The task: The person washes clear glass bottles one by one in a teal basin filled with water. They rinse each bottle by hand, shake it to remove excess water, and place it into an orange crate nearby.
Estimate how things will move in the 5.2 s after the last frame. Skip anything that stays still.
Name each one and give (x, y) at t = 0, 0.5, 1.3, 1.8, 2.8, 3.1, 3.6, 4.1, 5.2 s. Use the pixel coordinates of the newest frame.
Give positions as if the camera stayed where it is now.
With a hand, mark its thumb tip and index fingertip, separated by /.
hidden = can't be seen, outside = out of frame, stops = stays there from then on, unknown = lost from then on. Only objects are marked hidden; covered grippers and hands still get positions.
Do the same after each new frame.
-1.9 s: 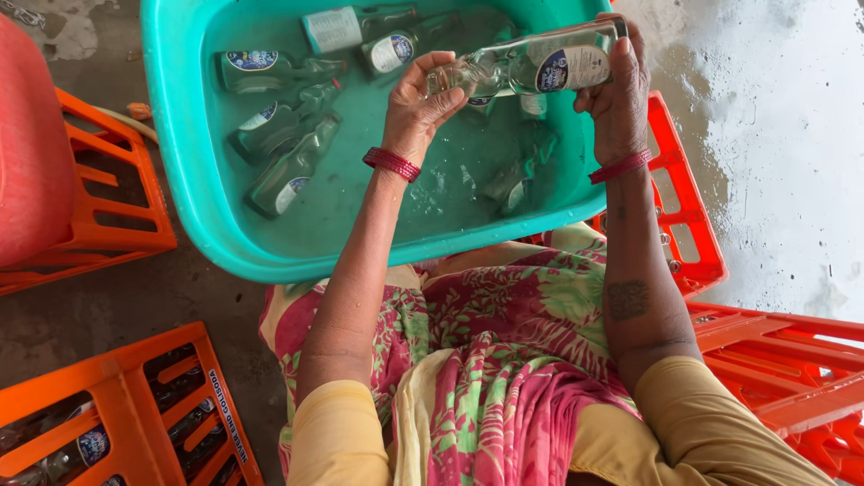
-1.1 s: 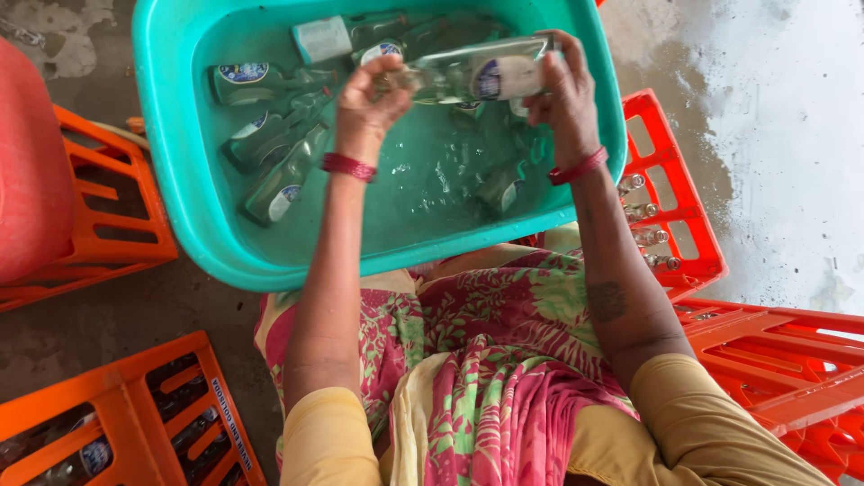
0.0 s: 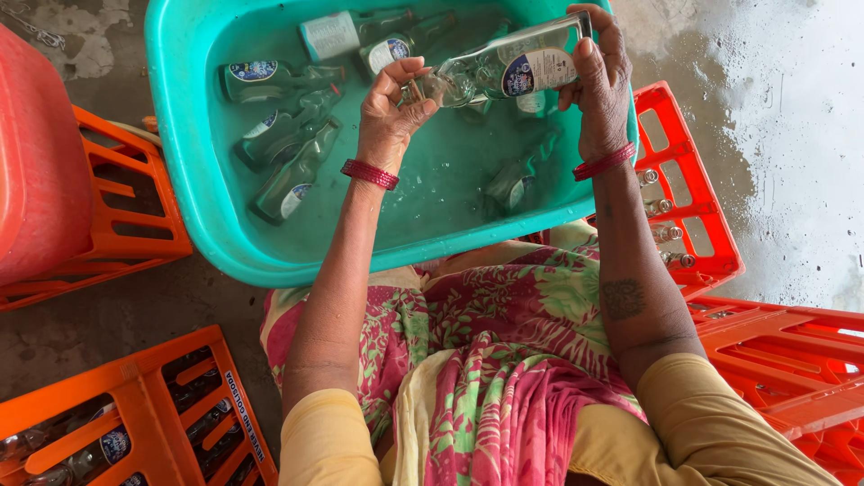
clear glass bottle with blue label: (502, 66) (509, 44) (417, 6) (401, 17) (348, 47) (343, 44) (347, 39) (340, 31) (63, 131)
left hand: (432, 106)/(416, 64) (450, 77)/(439, 28) (329, 30)/outside (316, 48)/(305, 24) (231, 40)/(270, 64) (231, 46)/(270, 69) (242, 50)/(278, 68) (238, 47)/(276, 63) outside
right hand: (581, 45)/(570, 9) (617, 6)/(560, 17) outside outside (400, 19)/(412, 16) (392, 14)/(412, 3) (390, 3)/outside outside (235, 22)/(236, 41)

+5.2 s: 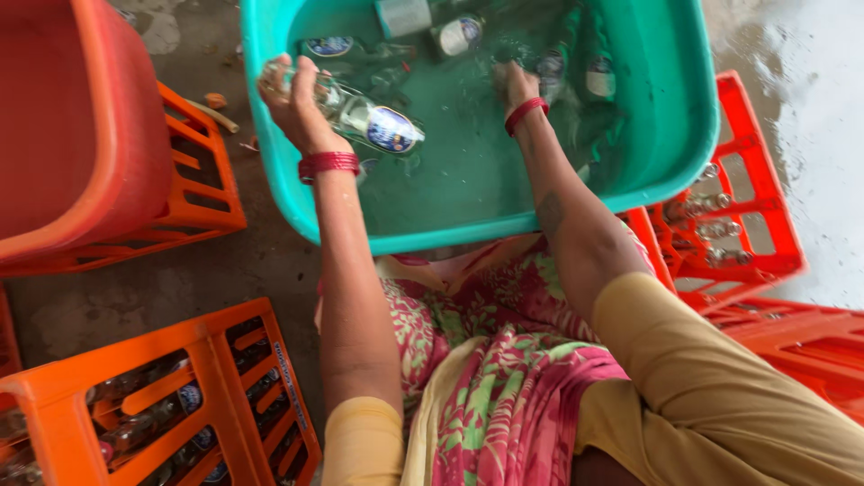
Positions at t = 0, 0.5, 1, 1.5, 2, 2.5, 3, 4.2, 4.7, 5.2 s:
clear glass bottle with blue label: (351, 115) (384, 93) (401, 96) (417, 66) (436, 31) (450, 27) (469, 51) hidden outside outside
left hand: (303, 59)/(284, 56) (358, 53)/(334, 45) (358, 33)/(364, 45) (369, 18)/(359, 15) (377, 14)/(396, 19) (396, 18)/(421, 20) (408, 27)/(439, 25) unknown
right hand: (496, 32)/(477, 46) (464, 11)/(462, 11) (398, 132)/(404, 68) (453, 128)/(455, 55) (520, 63)/outside (539, 42)/outside (541, 55)/outside outside outside outside

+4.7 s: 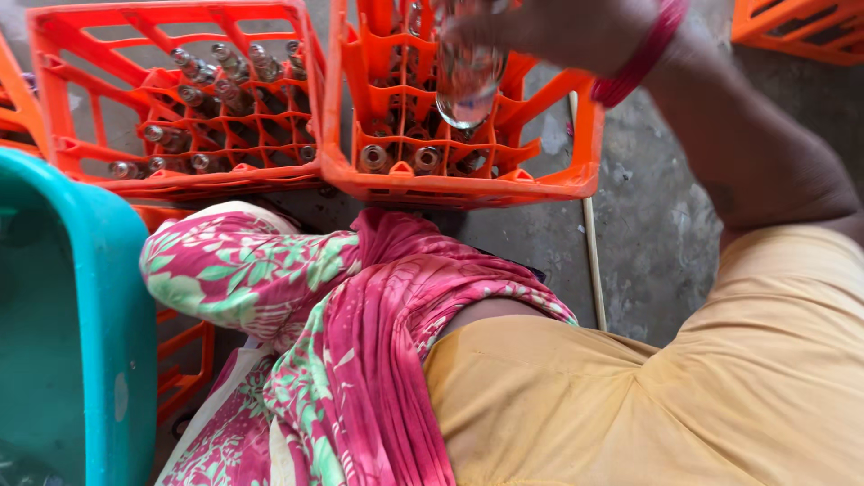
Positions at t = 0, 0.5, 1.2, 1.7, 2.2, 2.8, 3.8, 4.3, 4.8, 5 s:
clear glass bottle with blue label: (470, 61) (484, 142) hidden hidden hidden hidden hidden hidden hidden hidden
right hand: (466, 58)/(467, 35) (495, 160)/(486, 145) (276, 50)/(262, 40) (22, 272)/(5, 263) outside outside (25, 327)/outside (38, 280)/outside (91, 308)/(40, 317) (100, 302)/(49, 310)

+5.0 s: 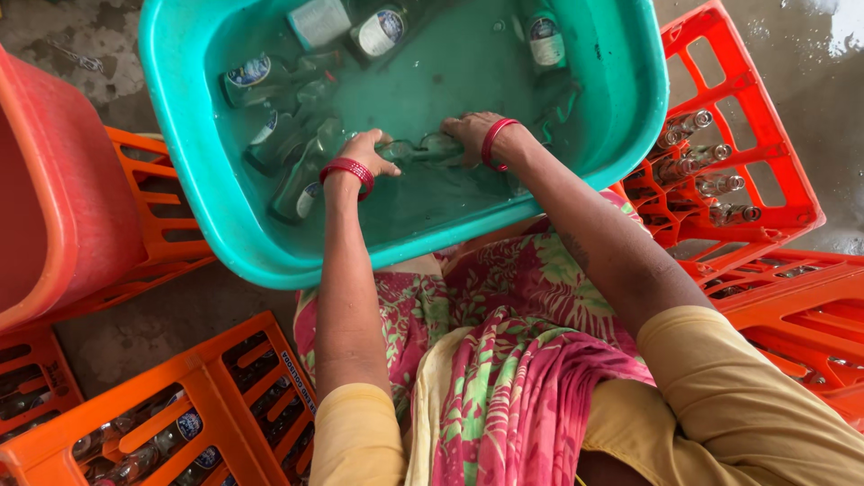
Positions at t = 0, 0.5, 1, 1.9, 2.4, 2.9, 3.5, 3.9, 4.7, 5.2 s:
clear glass bottle with blue label and orange neck ring: (439, 149) (437, 148) (392, 131) (420, 34) (428, 20) (419, 7) outside outside (455, 0) (420, 30)
left hand: (396, 174)/(388, 138) (382, 170)/(382, 135) (339, 135)/(334, 104) (349, 64)/(338, 42) (341, 55)/(343, 39) (324, 50)/(342, 45) (336, 45)/(354, 38) (345, 43)/(362, 37) (344, 47)/(362, 32) (310, 47)/(321, 40)
right hand: (466, 171)/(441, 131) (468, 173)/(446, 129) (448, 150)/(428, 98) (489, 10)/outside outside outside outside outside outside (512, 18)/outside

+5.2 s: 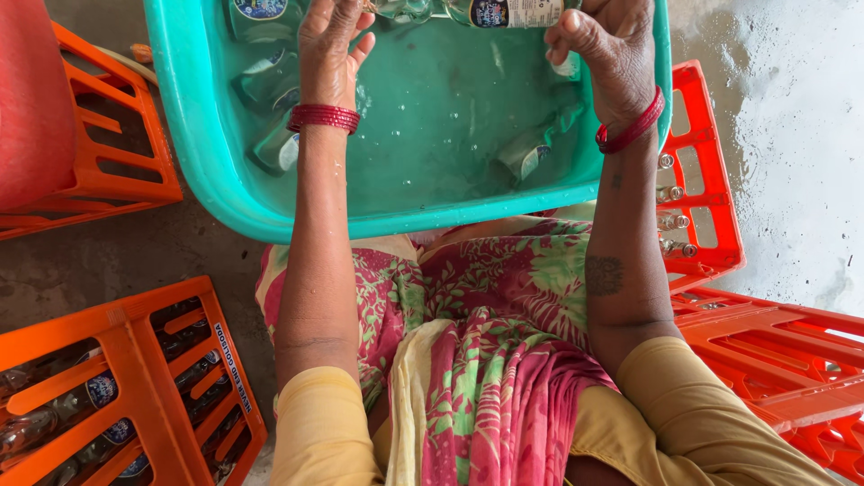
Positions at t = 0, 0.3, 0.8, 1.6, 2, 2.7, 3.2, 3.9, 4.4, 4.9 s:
clear glass bottle with blue label and orange neck ring: (473, 9) (469, 22) (457, 104) (457, 112) (457, 113) (457, 115) (458, 113) (422, 21) (440, 14) outside
left hand: outside (374, 15)/(370, 6) (387, 81)/(395, 64) (382, 91)/(384, 66) (381, 96)/(385, 66) (383, 103)/(383, 72) (409, 119)/(404, 85) (360, 3)/outside (362, 18)/(358, 2) (392, 17)/(390, 3)
right hand: (569, 20)/outside (521, 49)/(541, 2) (494, 141)/(497, 91) (500, 145)/(499, 105) (500, 147)/(499, 107) (500, 149)/(497, 108) (498, 147)/(493, 102) (466, 62)/(473, 10) (518, 10)/outside outside

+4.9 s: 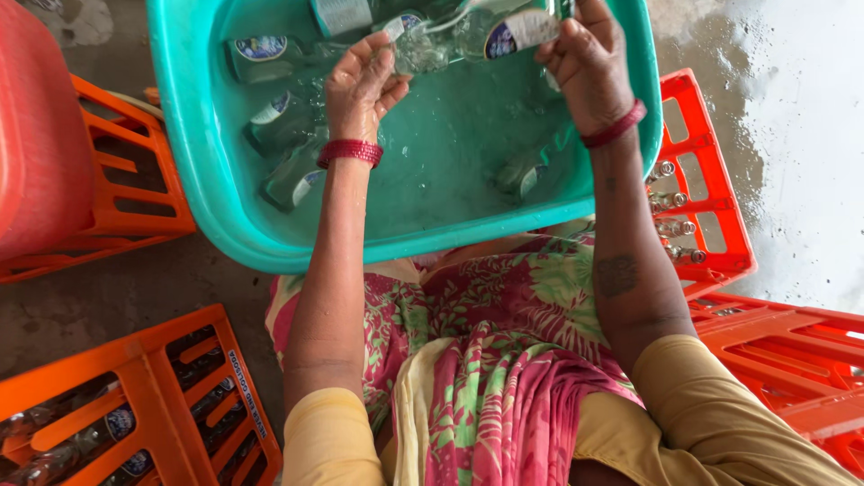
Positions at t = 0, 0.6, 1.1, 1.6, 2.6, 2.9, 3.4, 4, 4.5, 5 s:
clear glass bottle with blue label and orange neck ring: (475, 34) (505, 21) (507, 28) (457, 37) (483, 46) (457, 42) (466, 41) (473, 40) stops
left hand: (385, 55)/(382, 41) (415, 54)/(413, 16) (403, 38)/(416, 30) (364, 39)/(371, 31) (404, 50)/(405, 34) (381, 39)/(380, 16) (377, 45)/(383, 46) (379, 47)/(386, 48) (381, 49)/(392, 52) (359, 43)/(395, 50)
right hand: (569, 24)/outside (639, 11)/outside (618, 4)/outside (546, 34)/(529, 7) (587, 13)/(556, 11) (551, 27)/(519, 29) (547, 27)/outside (553, 26)/outside (575, 18)/outside (597, 9)/outside

